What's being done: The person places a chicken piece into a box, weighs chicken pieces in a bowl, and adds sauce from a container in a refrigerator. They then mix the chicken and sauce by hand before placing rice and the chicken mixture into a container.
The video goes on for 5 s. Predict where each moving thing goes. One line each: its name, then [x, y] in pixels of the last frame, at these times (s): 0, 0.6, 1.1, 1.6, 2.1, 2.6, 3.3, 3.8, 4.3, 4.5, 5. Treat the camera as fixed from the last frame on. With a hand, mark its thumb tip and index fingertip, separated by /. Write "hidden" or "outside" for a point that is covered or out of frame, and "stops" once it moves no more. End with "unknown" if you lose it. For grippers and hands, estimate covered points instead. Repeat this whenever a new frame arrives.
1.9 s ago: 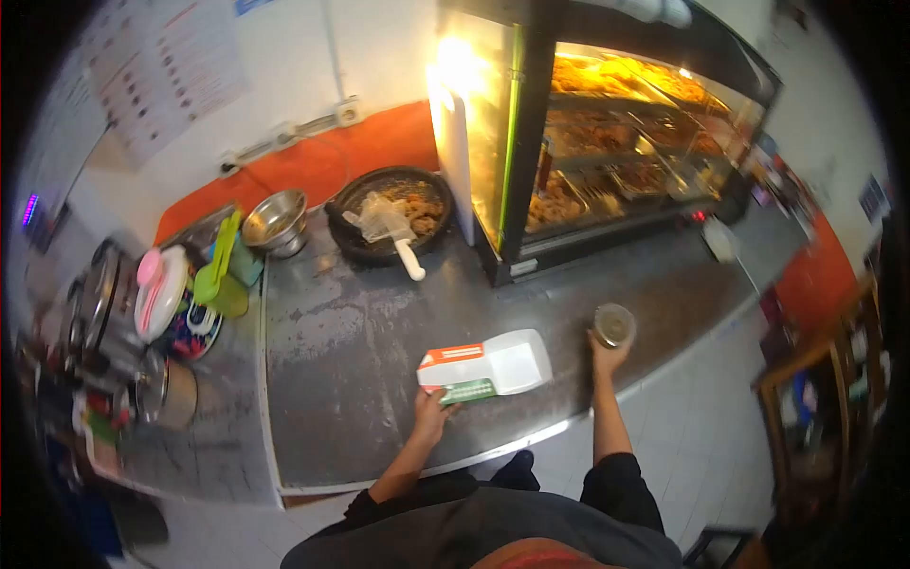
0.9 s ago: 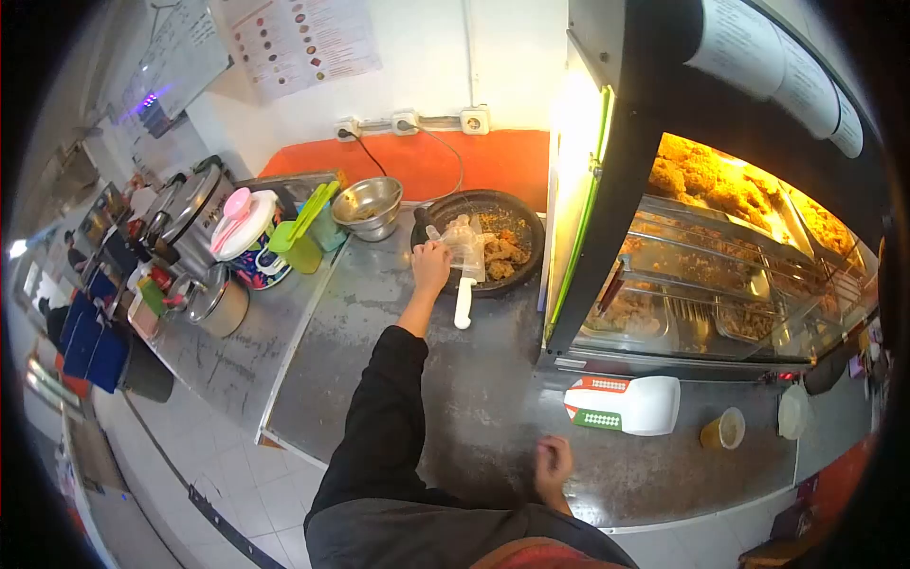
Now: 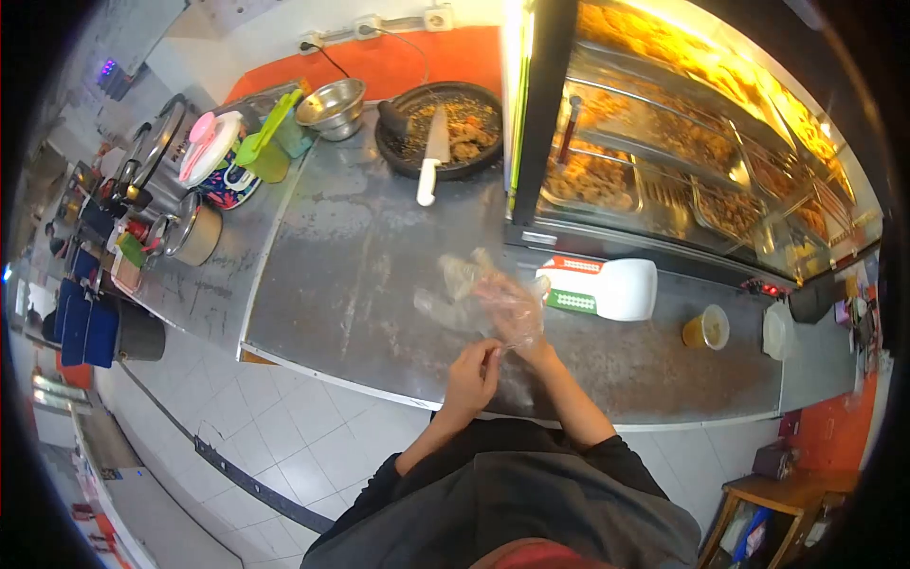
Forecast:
sliding glass door with red handle: [654, 156] [654, 156] [654, 156] [654, 156] [676, 137] [780, 197] [807, 231] [812, 222] stops
left hand: [495, 353]/[497, 346] [602, 392]/[605, 382] [614, 403]/[617, 399] [624, 403]/[631, 405] [620, 167]/[596, 141] [740, 247]/[747, 218] [753, 259]/[767, 233] [686, 232]/[616, 137] [603, 363]/[598, 286] [593, 367]/[600, 303] [516, 371]/[520, 330]
right hand: [488, 299]/[484, 282] [597, 352]/[595, 333] [629, 329]/[610, 314] [680, 314]/[660, 273] [685, 318]/[673, 304] [729, 320]/[723, 311] [744, 318]/[744, 310] [718, 210]/[720, 185] [734, 204]/[761, 194] [720, 168]/[747, 159] [736, 116]/[755, 122]

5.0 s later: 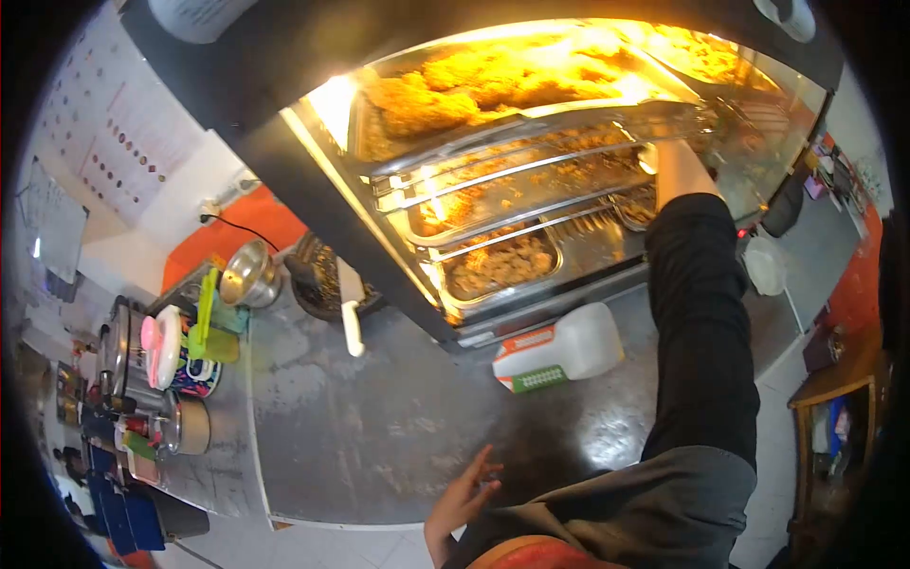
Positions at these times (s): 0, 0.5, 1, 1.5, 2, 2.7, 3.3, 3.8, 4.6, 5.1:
white, orange and green takeaway box: [557, 351] [557, 351] [557, 351] [557, 351] [557, 351] [557, 351] [575, 347] [597, 339] [635, 299] [642, 304]
round fried chicken patty: hidden hidden hidden [647, 231] [599, 354] [610, 348] [602, 346] [610, 353] [632, 324] [635, 328]
left hand: [497, 485]/[486, 447] [456, 456]/[450, 424] [488, 468]/[489, 429] [537, 481]/[539, 443] [547, 484]/[544, 452] [567, 473]/[564, 445] [585, 453]/[571, 427] [590, 366]/[585, 354] [598, 361]/[589, 329] [419, 567]/[86, 339]
right hand: [618, 94]/[642, 85] [638, 91]/[659, 94] [641, 136]/[662, 148] [624, 222]/[660, 202] [589, 360]/[598, 347] [686, 270]/[683, 268] [605, 353]/[600, 334] [610, 374]/[631, 337] [626, 363]/[643, 324] [626, 365]/[643, 331]

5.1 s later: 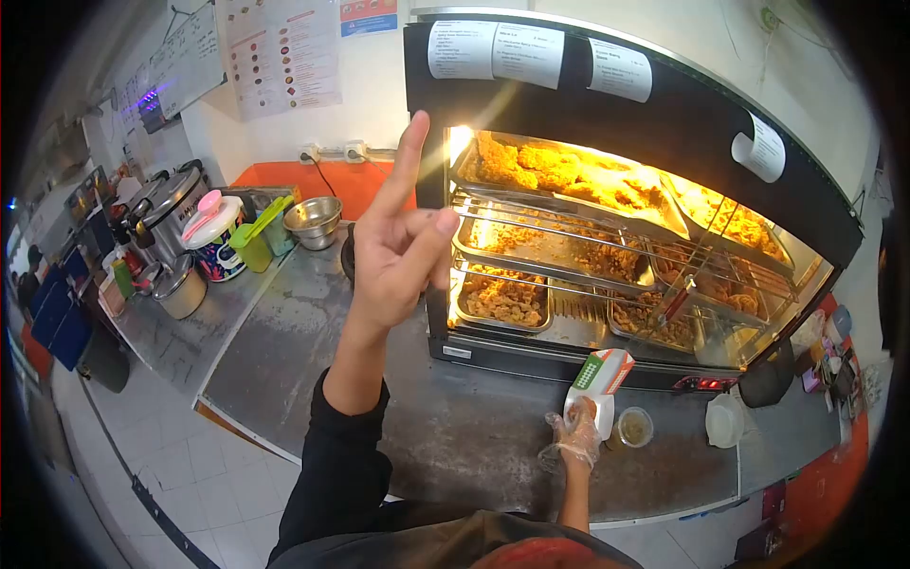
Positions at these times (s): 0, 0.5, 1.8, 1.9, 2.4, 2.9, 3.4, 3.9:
steel bowl with spoon: [313, 216] [313, 216] [304, 203] [300, 199] [300, 301] [282, 304] [288, 285] [288, 285]
sauce-stained steel bowl: [318, 239] [318, 239] [318, 239] [318, 239] [323, 230] [288, 246] [304, 361] [397, 401]
crumpled sauce-stained clear plastic glove: hidden hidden [283, 226] [283, 226] [299, 230] [251, 240] [267, 351] [378, 411]
left hand: [447, 214]/[416, 131] [427, 446]/[422, 404] [221, 360]/[226, 353] [233, 336]/[240, 331] [306, 237]/[309, 237] [256, 255]/[266, 246] [269, 367]/[288, 373] [365, 421]/[380, 413]
right hand: [560, 422]/[585, 401] [470, 380]/[479, 371] [306, 208]/[307, 211] [302, 210]/[305, 210] [307, 317]/[320, 318] [291, 309]/[304, 311] [354, 385]/[354, 386] [636, 440]/[643, 446]

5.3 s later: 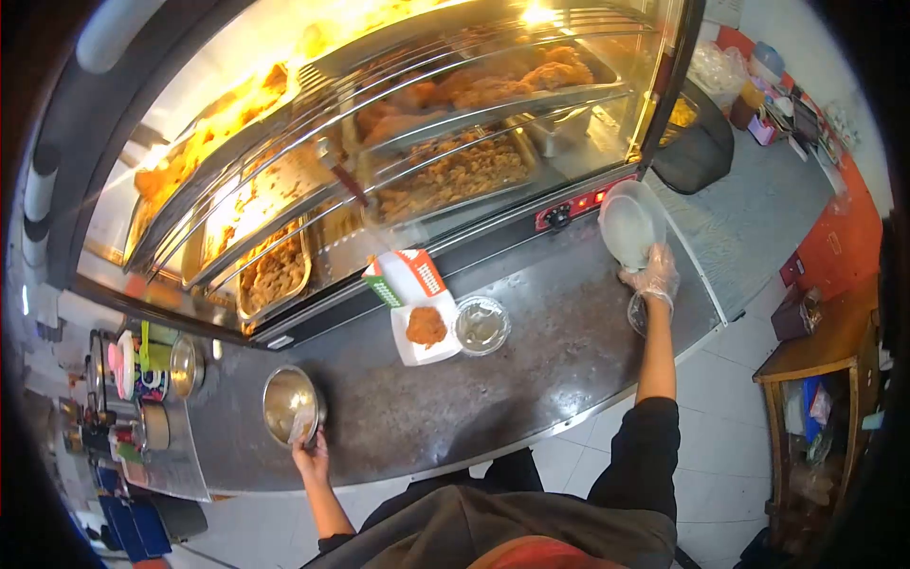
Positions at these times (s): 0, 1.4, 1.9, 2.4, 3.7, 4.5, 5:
crumpled sauce-stained clear plastic glove: [301, 425] [283, 440] stops
clear plastic measuring bowl: [631, 223] [327, 365] stops
small white digital scale: [630, 253] [324, 411] [350, 401] stops
small fried chicken pieces: hidden hidden hidden hidden [266, 282] [319, 374] [319, 374]
left hand: [302, 435]/[306, 421] [312, 477]/[325, 467] [349, 425]/[337, 398] [340, 448]/[335, 425] [338, 459]/[340, 444] [340, 463]/[341, 449] [331, 461]/[332, 447]
right hand: [627, 274]/[651, 252] [350, 410]/[357, 367] [355, 402]/[363, 361] [263, 293]/[275, 271] [265, 296]/[259, 277] [318, 377]/[293, 336] [293, 304]/[295, 277]

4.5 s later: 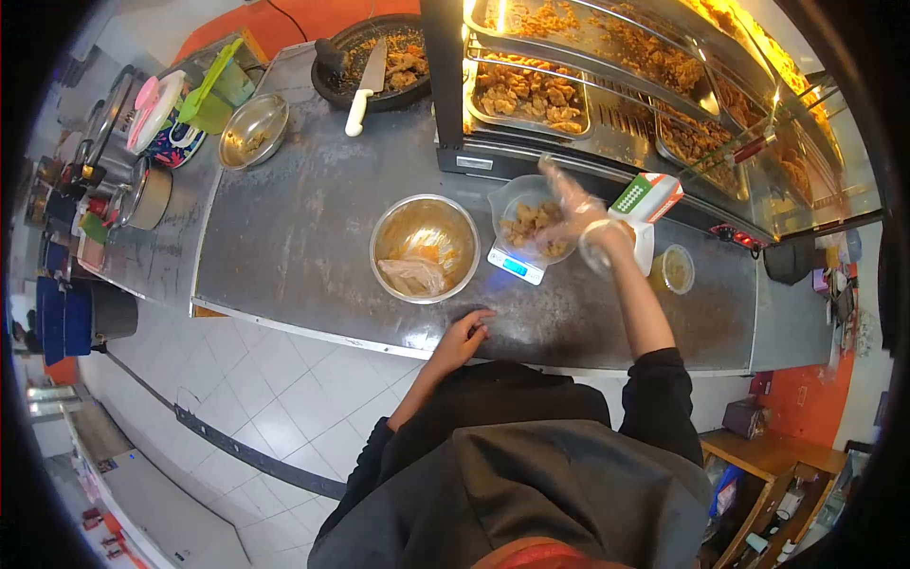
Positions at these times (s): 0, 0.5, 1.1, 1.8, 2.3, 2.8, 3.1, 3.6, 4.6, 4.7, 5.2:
left hand: [485, 330]/[492, 314] [468, 323]/[474, 307] [466, 322]/[471, 306] [469, 323]/[476, 308] [465, 323]/[470, 307] [460, 321]/[465, 306] [464, 321]/[469, 305] [463, 322]/[469, 306] [450, 319]/[455, 303] stops
right hand: [548, 229]/[546, 173] [572, 147]/[580, 125] [547, 100]/[552, 85] [568, 168]/[564, 161] [584, 108]/[575, 106] [575, 92]/[574, 88] [552, 182]/[545, 174] [576, 151]/[578, 135] [559, 171]/[554, 156] [565, 178]/[560, 162] [572, 188]/[572, 178]

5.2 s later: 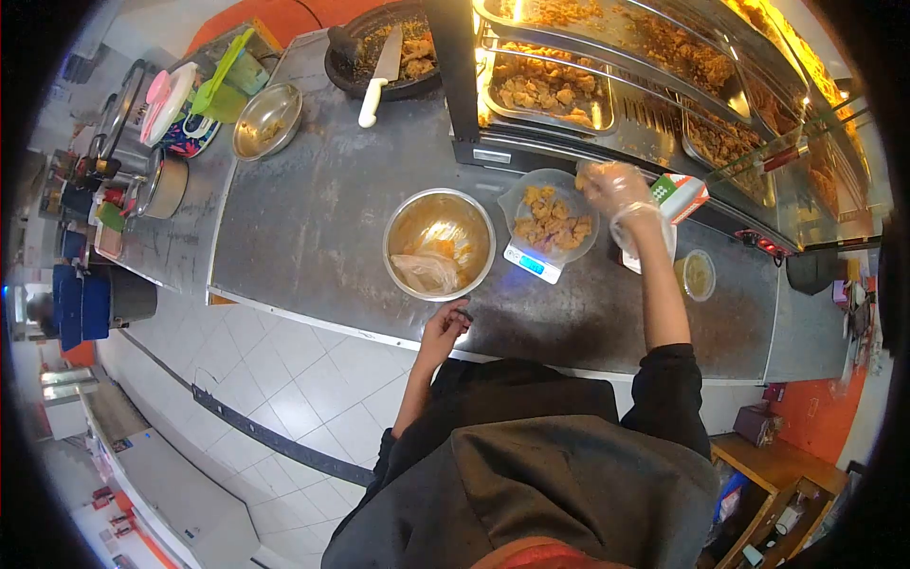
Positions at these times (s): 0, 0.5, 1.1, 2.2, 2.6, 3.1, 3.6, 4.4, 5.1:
crumpled sauce-stained clear plastic glove: [425, 272] [425, 272] [425, 272] [429, 270] [413, 264] [398, 260] [410, 239] [429, 260] [418, 233]
clear plastic measuring bowl: [550, 215] [550, 215] [550, 215] [558, 220] [486, 207] [434, 217] [556, 217] [541, 232] [545, 246]
small fried chicken pieces: [552, 220] [552, 220] [552, 220] [561, 224] [489, 209] [430, 255] [430, 255] [430, 255] [439, 267]
left hand: [462, 319]/[467, 302] [467, 313]/[472, 298] [464, 314]/[469, 299] [403, 263]/[400, 252] [374, 250]/[377, 247] [377, 226]/[379, 222] [373, 205]/[376, 198] [390, 250]/[399, 240] [364, 219]/[371, 210]
right hand: [592, 187]/[593, 176] [615, 133]/[614, 113] [599, 183]/[600, 175] [590, 244]/[593, 228] [533, 221]/[545, 186] [461, 241]/[469, 206] [601, 235]/[597, 233] [581, 253]/[590, 239] [450, 275]/[463, 266]

